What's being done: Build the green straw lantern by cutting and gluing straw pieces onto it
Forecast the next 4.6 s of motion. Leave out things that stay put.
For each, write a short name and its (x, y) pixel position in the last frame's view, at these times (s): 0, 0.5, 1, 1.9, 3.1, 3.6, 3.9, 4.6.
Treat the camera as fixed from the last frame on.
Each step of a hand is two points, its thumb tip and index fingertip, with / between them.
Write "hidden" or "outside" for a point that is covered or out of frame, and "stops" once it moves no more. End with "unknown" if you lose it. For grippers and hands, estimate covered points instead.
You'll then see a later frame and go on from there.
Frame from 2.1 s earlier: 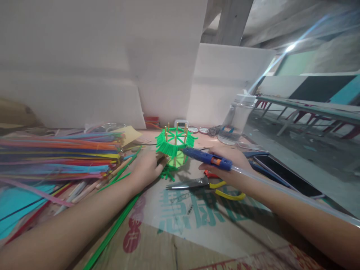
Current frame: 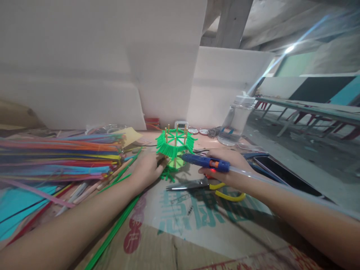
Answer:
blue hot glue gun: (208, 163) (214, 125) (195, 132) (197, 136) stops
right hand: (198, 171)/(209, 168) (208, 130)/(207, 133) (190, 135)/(192, 135) (172, 181)/(176, 180) (181, 158)/(182, 164) (179, 154)/(179, 161) (178, 152)/(178, 161) (179, 163)/(184, 170)

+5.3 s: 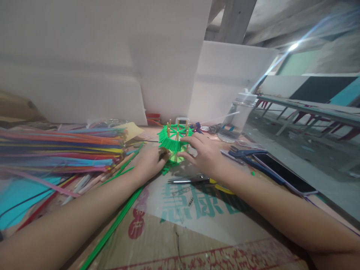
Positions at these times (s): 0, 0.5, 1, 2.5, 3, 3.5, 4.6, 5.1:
right hand: (178, 153)/(180, 142) (178, 152)/(181, 141) (184, 149)/(182, 146) (180, 150)/(181, 141) (183, 150)/(180, 145) (181, 150)/(180, 141) (200, 136)/(201, 131) (195, 132)/(197, 133)

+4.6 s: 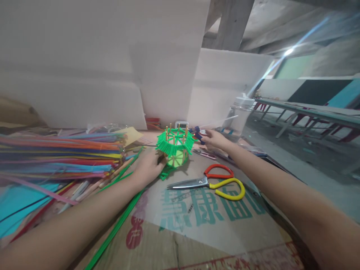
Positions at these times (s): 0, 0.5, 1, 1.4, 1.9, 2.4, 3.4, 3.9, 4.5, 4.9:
green straw lantern: (175, 148) (175, 147) (175, 147) (170, 150) (169, 151) (169, 150) (176, 146) (171, 131) (174, 139) (179, 149)
blue hot glue gun: (198, 134) (198, 130) (224, 125) (226, 140) (226, 141) (226, 142) (231, 139) (238, 131) (238, 133) (219, 149)
left hand: (166, 157)/(164, 163) (167, 157)/(165, 161) (167, 157)/(166, 161) (160, 154)/(161, 157) (158, 156)/(162, 154) (161, 153)/(161, 154) (172, 160)/(171, 160) (166, 143)/(164, 146) (166, 148)/(164, 152) (170, 160)/(170, 163)
right hand: (199, 140)/(200, 134) (194, 136)/(196, 137) (217, 134)/(213, 136) (213, 149)/(215, 152) (213, 149)/(214, 152) (213, 149)/(214, 150) (217, 146)/(215, 148) (224, 136)/(219, 141) (223, 140)/(219, 146) (208, 156)/(208, 157)

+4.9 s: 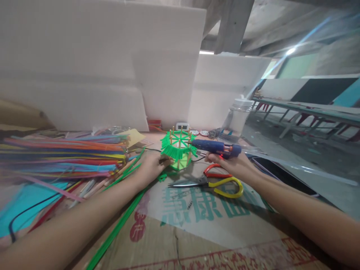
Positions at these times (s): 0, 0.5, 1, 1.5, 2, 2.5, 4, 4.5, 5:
green straw lantern: (179, 149) (179, 150) (174, 144) (179, 151) stops
blue hot glue gun: (217, 149) (216, 153) (223, 141) (228, 136) (215, 154) hidden hidden (214, 156) (213, 157)
left hand: (171, 161)/(171, 164) (171, 161)/(172, 163) (167, 156)/(164, 160) (171, 161)/(168, 166) stops
right hand: (206, 155)/(207, 157) (205, 159)/(202, 153) (214, 147)/(221, 152) (219, 140)/(220, 149) (206, 158)/(211, 161) unknown

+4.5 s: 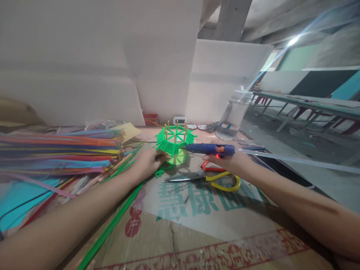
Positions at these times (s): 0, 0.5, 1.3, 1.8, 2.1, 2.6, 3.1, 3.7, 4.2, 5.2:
blue hot glue gun: (211, 149) (209, 151) (211, 149) hidden hidden hidden (227, 128) (197, 129) (195, 132) (195, 132)
right hand: (201, 155)/(208, 155) (201, 158)/(211, 158) (201, 155)/(210, 156) (201, 163)/(214, 161) (202, 159)/(213, 157) (202, 162)/(212, 158) (217, 133)/(216, 137) (191, 136)/(195, 136) (205, 150)/(208, 153) (183, 155)/(187, 156)

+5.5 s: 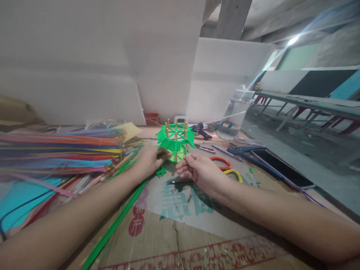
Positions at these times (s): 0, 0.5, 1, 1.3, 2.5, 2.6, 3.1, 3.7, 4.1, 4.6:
right hand: (181, 153)/(182, 163) (182, 147)/(183, 154) (180, 149)/(181, 155) (179, 149)/(181, 155) (180, 152)/(181, 139) (180, 150)/(182, 140) (181, 151)/(182, 140) (177, 152)/(180, 141) (178, 152)/(180, 141) (186, 150)/(185, 146)

